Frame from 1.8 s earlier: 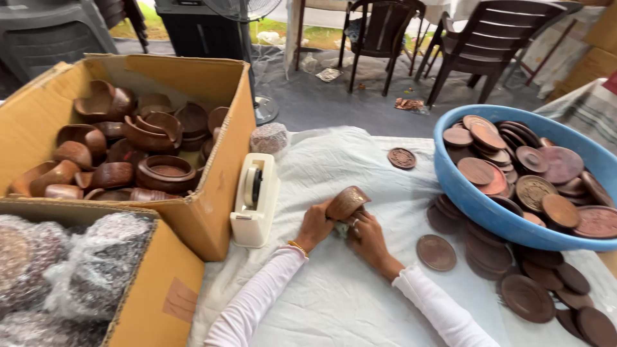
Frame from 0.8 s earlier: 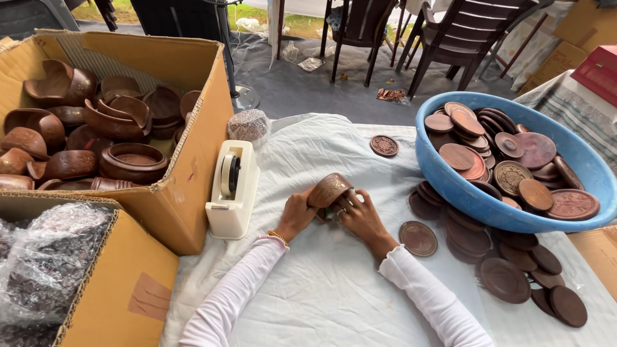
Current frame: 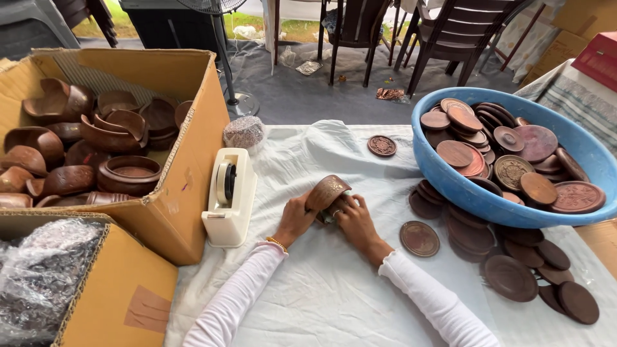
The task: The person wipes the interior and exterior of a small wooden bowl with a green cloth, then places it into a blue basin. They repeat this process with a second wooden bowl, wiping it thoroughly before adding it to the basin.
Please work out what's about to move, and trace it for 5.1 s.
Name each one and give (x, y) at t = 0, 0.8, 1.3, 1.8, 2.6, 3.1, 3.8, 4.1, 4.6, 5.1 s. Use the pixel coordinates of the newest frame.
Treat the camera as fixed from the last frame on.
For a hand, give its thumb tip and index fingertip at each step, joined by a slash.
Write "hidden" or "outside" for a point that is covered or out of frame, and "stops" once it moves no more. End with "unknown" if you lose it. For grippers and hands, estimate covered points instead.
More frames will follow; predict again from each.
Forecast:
small carved wooden bowl: (327, 195) (322, 197) (326, 204) (324, 203) (326, 202) (328, 205) (329, 203) (330, 201) (330, 201) (331, 208)
green cloth: (327, 218) (362, 176) (334, 180) (333, 180) (337, 179) (335, 181) (347, 161) (362, 166) (315, 196) (332, 187)
left hand: (317, 204)/(319, 191) (316, 193)/(310, 181) (317, 202)/(314, 187) (318, 202)/(313, 185) (320, 203)/(316, 188) (318, 208)/(318, 192) (318, 209)/(317, 188) (319, 207)/(319, 190) (320, 216)/(309, 197) (326, 208)/(324, 193)
right hand: (338, 219)/(334, 212) (359, 190)/(360, 179) (346, 196)/(337, 180) (350, 204)/(340, 181) (346, 201)/(339, 178) (343, 190)/(338, 170) (350, 182)/(346, 176) (367, 169)/(370, 158) (307, 224)/(303, 199) (344, 182)/(337, 179)

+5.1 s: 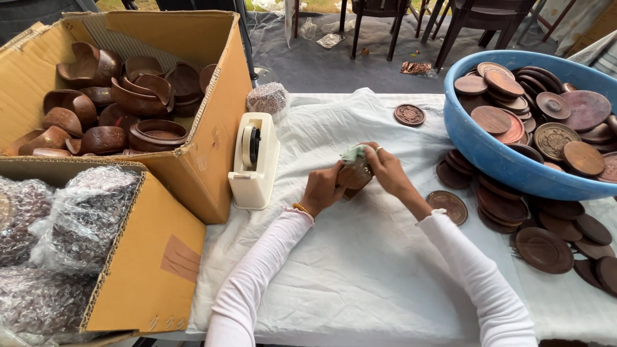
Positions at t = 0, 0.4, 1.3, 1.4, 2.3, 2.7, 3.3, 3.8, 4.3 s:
small carved wooden bowl: (354, 176) (347, 180) (352, 166) (348, 162) (353, 155) (344, 154) (337, 162) (337, 159) (336, 167)
green cloth: (355, 155) (343, 160) (373, 148) (368, 146) (384, 147) (383, 144) (327, 148) (349, 142) (328, 156)
left hand: (349, 177)/(346, 162) (346, 175)/(340, 175) (345, 162)/(333, 144) (344, 157)/(332, 141) (366, 181)/(356, 159) (338, 148)/(340, 143) (331, 161)/(339, 156) (322, 150)/(336, 147) (333, 160)/(339, 151)
right hand: (368, 149)/(360, 147) (348, 167)/(346, 152) (376, 159)/(368, 150) (366, 164)/(367, 158) (386, 150)/(379, 153) (370, 161)/(369, 155) (330, 152)/(328, 139) (354, 149)/(356, 130) (326, 165)/(327, 140)

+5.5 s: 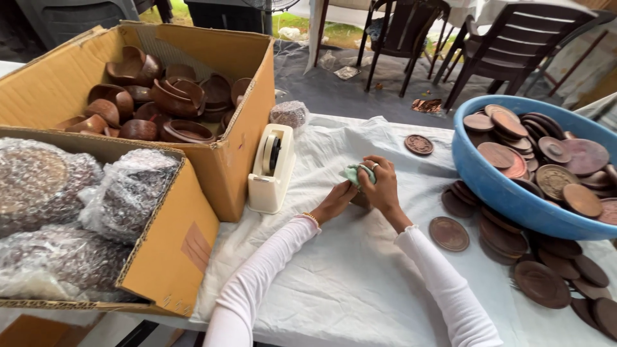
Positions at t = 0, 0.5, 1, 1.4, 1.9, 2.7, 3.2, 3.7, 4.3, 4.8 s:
small carved wooden bowl: (362, 193) (356, 182) (372, 186) (365, 190) (370, 197) (367, 194) (372, 192) (374, 180) (363, 194) (370, 200)
green cloth: (360, 173) (367, 166) (383, 167) (364, 166) (372, 174) (370, 171) (379, 173) (387, 165) (368, 168) (375, 178)
left hand: (357, 186)/(361, 185) (350, 175)/(357, 172) (363, 194)/(363, 189) (374, 207)/(363, 175) (372, 212)/(367, 191) (371, 210)/(365, 184) (371, 207)/(368, 185) (369, 200)/(359, 185) (371, 208)/(364, 186) (369, 213)/(366, 194)
right hand: (362, 171)/(361, 163) (377, 166)/(371, 156) (388, 157)/(374, 162) (377, 162)/(367, 157) (372, 170)/(373, 167) (372, 172)/(375, 163) (373, 172)/(375, 174) (394, 154)/(373, 161) (365, 178)/(370, 163) (371, 175)/(372, 170)

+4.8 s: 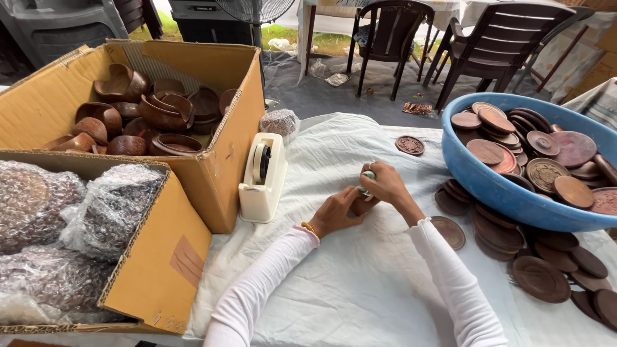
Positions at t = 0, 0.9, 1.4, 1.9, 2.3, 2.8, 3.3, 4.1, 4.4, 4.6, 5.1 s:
small carved wooden bowl: (363, 201) (357, 197) (356, 200) (376, 202) (371, 201) (350, 199) (358, 196) (365, 193) (355, 197) (355, 199) (363, 198)
green cloth: (366, 180) (368, 175) (356, 193) (393, 186) (381, 181) (348, 189) (359, 181) (379, 171) (354, 181) (345, 190) (362, 176)
left hand: (363, 215)/(359, 196) (369, 210)/(350, 191) (373, 209)/(352, 188) (373, 218)/(360, 194) (372, 218)/(356, 192) (366, 208)/(350, 188) (371, 213)/(359, 185) (370, 213)/(349, 211) (362, 206)/(352, 208) (362, 207)/(352, 207) (366, 208)/(359, 203)
right hand: (363, 178)/(364, 172) (362, 179)/(364, 176) (358, 184)/(357, 181) (387, 171)/(383, 183) (390, 171)/(376, 179) (354, 187)/(355, 177) (371, 171)/(372, 182) (381, 162)/(371, 174) (363, 180)/(359, 166) (347, 203)/(340, 182) (378, 166)/(363, 173)

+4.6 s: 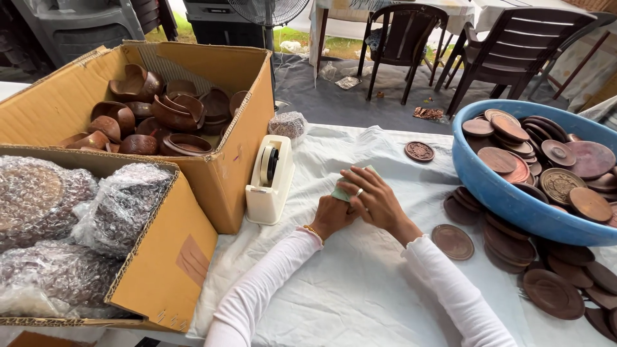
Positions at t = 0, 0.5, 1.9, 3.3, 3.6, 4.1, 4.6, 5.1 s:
small carved wooden bowl: (355, 200) (362, 199) (364, 191) (359, 189) (364, 181) (358, 194) (359, 191) (354, 191)
green cloth: (343, 191) (362, 178) (371, 170) (371, 163) (347, 183) (353, 175) (359, 160) (355, 169)
left hand: (362, 208)/(351, 208) (365, 210)/(358, 204) (364, 199)/(350, 171) (348, 182)/(350, 179) (345, 187)/(349, 177) (353, 188)/(359, 177) (344, 178)/(355, 178) (342, 180)/(354, 181)
right hand: (345, 204)/(338, 183) (378, 168)/(363, 175) (383, 166)/(378, 171) (378, 172)/(373, 163) (343, 198)/(338, 175) (361, 176)/(357, 169) (364, 171)/(360, 159) (352, 184)/(354, 161)

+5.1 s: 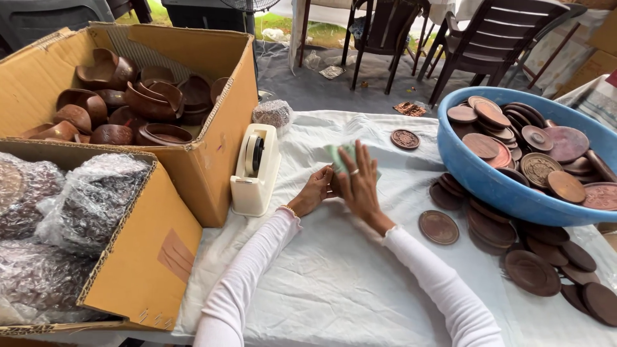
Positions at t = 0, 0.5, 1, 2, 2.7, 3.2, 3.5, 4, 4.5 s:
small carved wooden bowl: (341, 180) (356, 171) (366, 181) (350, 187) (350, 187) (355, 188) stops
green cloth: (342, 157) (335, 165) (399, 138) (344, 175) (345, 173) (356, 184) stops
left hand: (329, 169)/(341, 170) (331, 173)/(338, 167) (346, 182)/(351, 183) (354, 209)/(343, 164) stops
right hand: (340, 172)/(341, 149) (333, 182)/(334, 156) (416, 130)/(411, 131) (351, 189)/(341, 182) (345, 199)/(346, 191) (517, 243)/(511, 236) unknown

